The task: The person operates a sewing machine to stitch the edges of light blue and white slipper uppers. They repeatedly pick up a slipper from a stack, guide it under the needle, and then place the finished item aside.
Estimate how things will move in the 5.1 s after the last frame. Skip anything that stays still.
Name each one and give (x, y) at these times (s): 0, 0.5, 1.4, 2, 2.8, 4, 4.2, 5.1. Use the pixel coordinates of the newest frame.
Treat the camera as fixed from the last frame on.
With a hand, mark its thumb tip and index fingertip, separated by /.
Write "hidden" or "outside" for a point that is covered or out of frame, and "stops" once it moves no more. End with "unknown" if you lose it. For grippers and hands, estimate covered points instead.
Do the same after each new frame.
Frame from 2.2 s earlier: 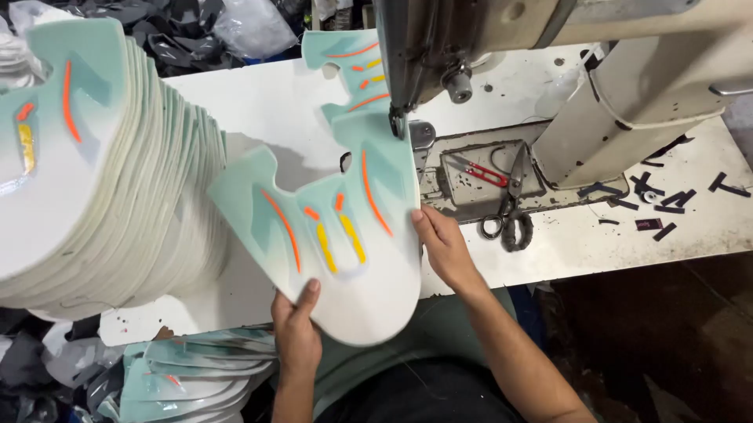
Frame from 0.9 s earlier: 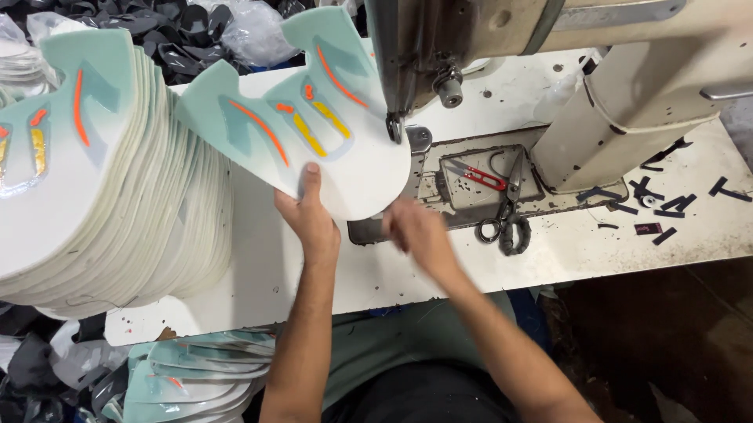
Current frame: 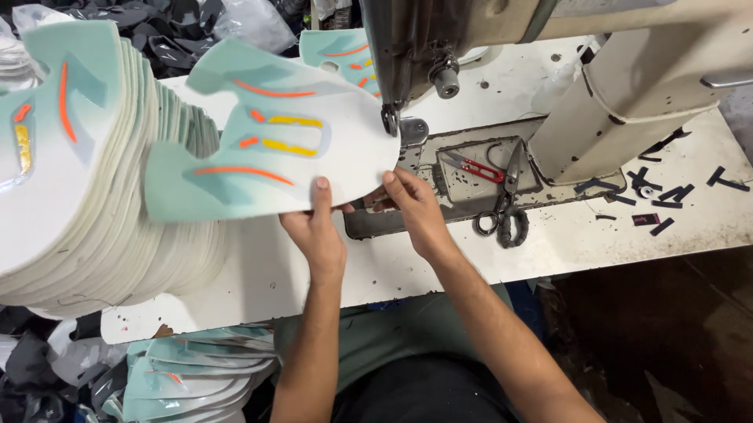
light blue and white slipper upper: (285, 135) (282, 155) (307, 181) (305, 181) (323, 195) (341, 137) (348, 129) (349, 103)
left hand: (319, 178)/(307, 163) (335, 200)/(331, 193) (248, 255)/(271, 226) (266, 259)/(259, 242) (352, 299)/(334, 269) (376, 181)/(356, 162) (370, 163)/(348, 143) (325, 152)/(317, 138)
right hand: (389, 173)/(371, 185) (446, 174)/(430, 191) (388, 177)/(371, 188) (389, 178)/(374, 190) (399, 155)/(386, 166) (402, 173)/(403, 186) (400, 176)/(398, 187) (650, 136)/(684, 120)

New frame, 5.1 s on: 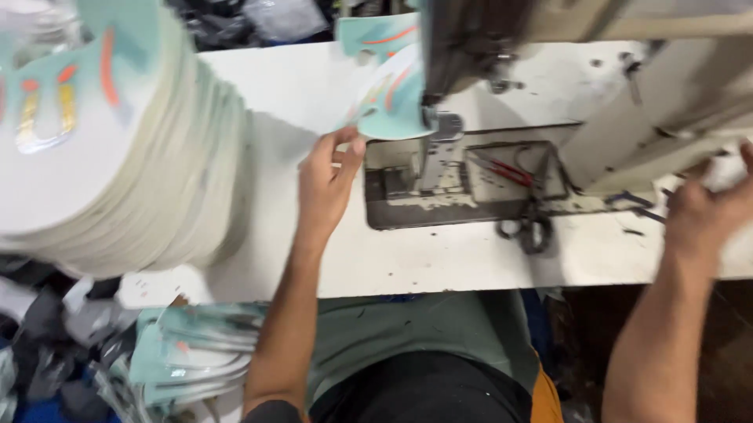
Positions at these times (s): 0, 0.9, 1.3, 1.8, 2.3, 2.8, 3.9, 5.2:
light blue and white slipper upper: (389, 94) (421, 50) stops
light blue and white slipper upper: (49, 112) (146, 159) (380, 286) (373, 271) (358, 241) (363, 249) (367, 242) (351, 133)
left hand: (360, 142)/(352, 127) (134, 235)/(45, 199) (368, 350)/(358, 304) (358, 339)/(360, 287) (346, 300)/(334, 267) (353, 309)/(349, 283) (341, 279)/(329, 253) (330, 167)/(306, 144)
right hand: (705, 155)/(747, 141) (417, 260)/(406, 254) (443, 180)/(429, 195) (434, 157)/(422, 169) (730, 118)/outside (694, 136)/(744, 107) (476, 194)/(445, 196) (437, 150)/(419, 165)

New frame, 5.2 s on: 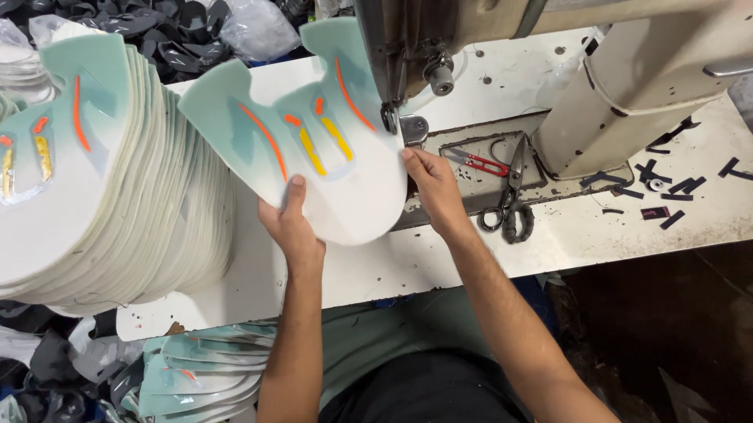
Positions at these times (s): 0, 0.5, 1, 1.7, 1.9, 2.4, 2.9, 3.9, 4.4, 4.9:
light blue and white slipper upper: (320, 143) (305, 120) (285, 155) (333, 195) (328, 176) (330, 139) (326, 110) (358, 113) stops
left hand: (301, 178)/(276, 159) (299, 156)/(275, 142) (334, 203)/(320, 188) (337, 287)/(345, 245) (371, 263)/(343, 230) (371, 211)/(338, 180) (366, 151)/(331, 129) (253, 211)/(238, 178) unknown
right hand: (405, 152)/(391, 167) (405, 150)/(391, 173) (406, 152)/(393, 176) (401, 166)/(388, 164) (403, 160)/(389, 158) (406, 163)/(396, 172) (408, 163)/(396, 180) (738, 128)/outside (657, 188)/(666, 167) (403, 272)/(387, 271)

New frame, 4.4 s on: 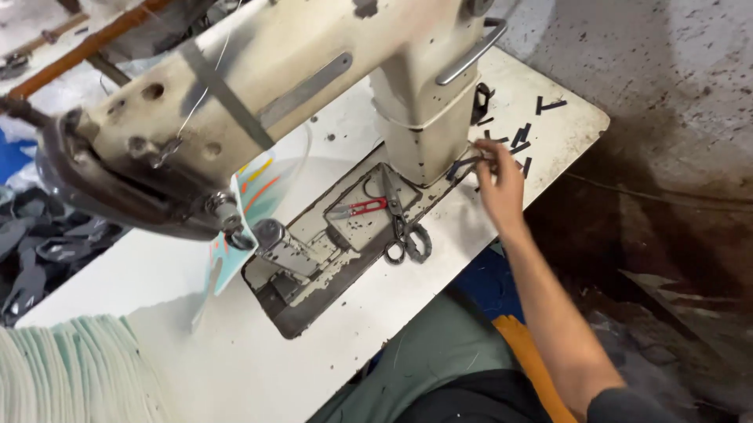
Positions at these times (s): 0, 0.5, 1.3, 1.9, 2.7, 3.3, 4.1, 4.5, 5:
light blue and white slipper upper: hidden outside (262, 405) (239, 371) (245, 373) (251, 363) (209, 323) (181, 284) (145, 266)
red thread snips: (362, 207) (362, 207) (362, 207) (362, 207) (337, 207) (370, 200) (348, 209) stops
right hand: (481, 162)/(477, 143) (311, 351)/(294, 359) (269, 260)/(272, 272) (390, 126)/(380, 96) (280, 191)/(286, 178) (294, 211)/(281, 195) (275, 269)/(279, 285) (261, 253)/(255, 267) (255, 245)/(257, 270)

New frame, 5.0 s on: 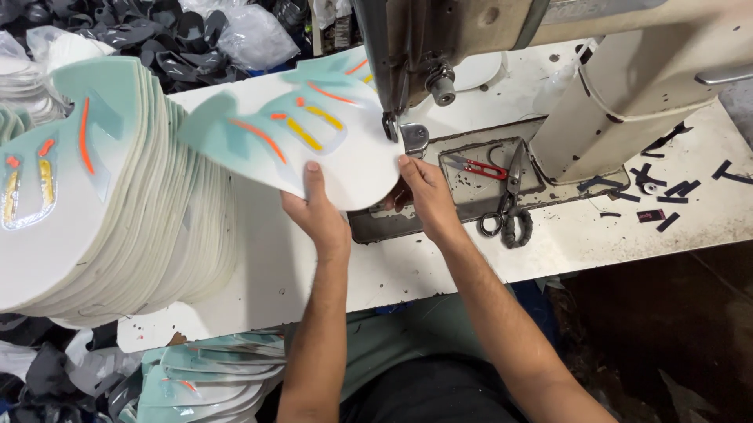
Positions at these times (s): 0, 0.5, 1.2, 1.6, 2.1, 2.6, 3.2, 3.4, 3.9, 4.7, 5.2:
light blue and white slipper upper: (308, 127) (297, 162) (342, 197) (340, 169) (347, 147) (343, 127) (345, 120) stops
light blue and white slipper upper: (35, 188) (35, 188) (35, 188) (35, 188) (35, 188) (35, 188) (35, 188) (35, 188) (43, 208) (368, 294) (352, 262)
metal sewing machine lever: (725, 79) (725, 79) (725, 79) (725, 79) (725, 79) (725, 79) (697, 105) hidden hidden hidden (718, 83)
left hand: (314, 166)/(298, 152) (347, 194)/(348, 188) (342, 286)/(353, 256) (391, 256)/(363, 228) (385, 206)/(357, 184) (374, 155)/(349, 140) (351, 155)/(328, 134) (236, 193)/(165, 155) (39, 231)/outside (368, 345)/(361, 310) (344, 307)/(338, 280)
right hand: (403, 157)/(390, 180) (400, 158)/(391, 185) (398, 168)/(384, 172) (397, 168)/(385, 173) (404, 165)/(394, 173) (406, 159)/(401, 173) (632, 119)/(690, 108) (624, 186)/(609, 179) (431, 285)/(416, 279) (411, 172)/(401, 195) (432, 172)/(429, 172)

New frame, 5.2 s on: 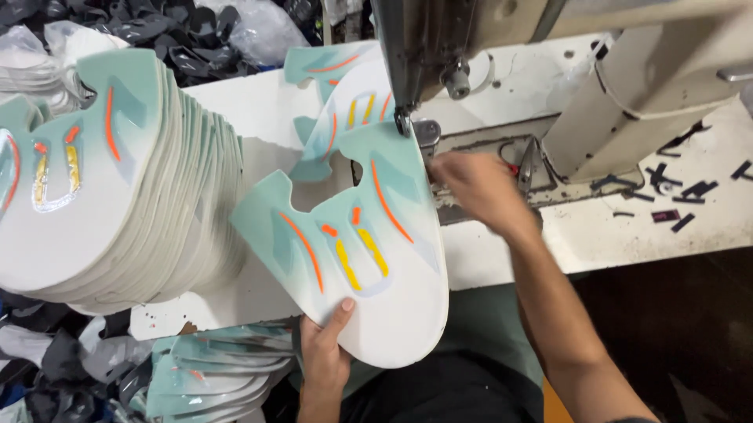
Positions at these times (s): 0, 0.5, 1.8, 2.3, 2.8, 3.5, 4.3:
light blue and white slipper upper: (358, 256) (356, 250) (339, 249) (334, 200) (328, 151) (301, 127) (337, 205)
metal sewing machine lever: (735, 76) (703, 114) (731, 79) stops
left hand: (349, 302)/(343, 275) (347, 301)/(335, 274) (321, 281)/(316, 261) (315, 231)/(308, 211) (312, 183)/(298, 167) (311, 161)/(300, 149) (325, 241)/(336, 220)
right hand: (439, 167)/(435, 167) (675, 115)/(694, 96) (455, 186)/(426, 196) (417, 188)/(406, 202) (409, 154)/(394, 166) (409, 153)/(395, 176) (402, 168)/(389, 172)

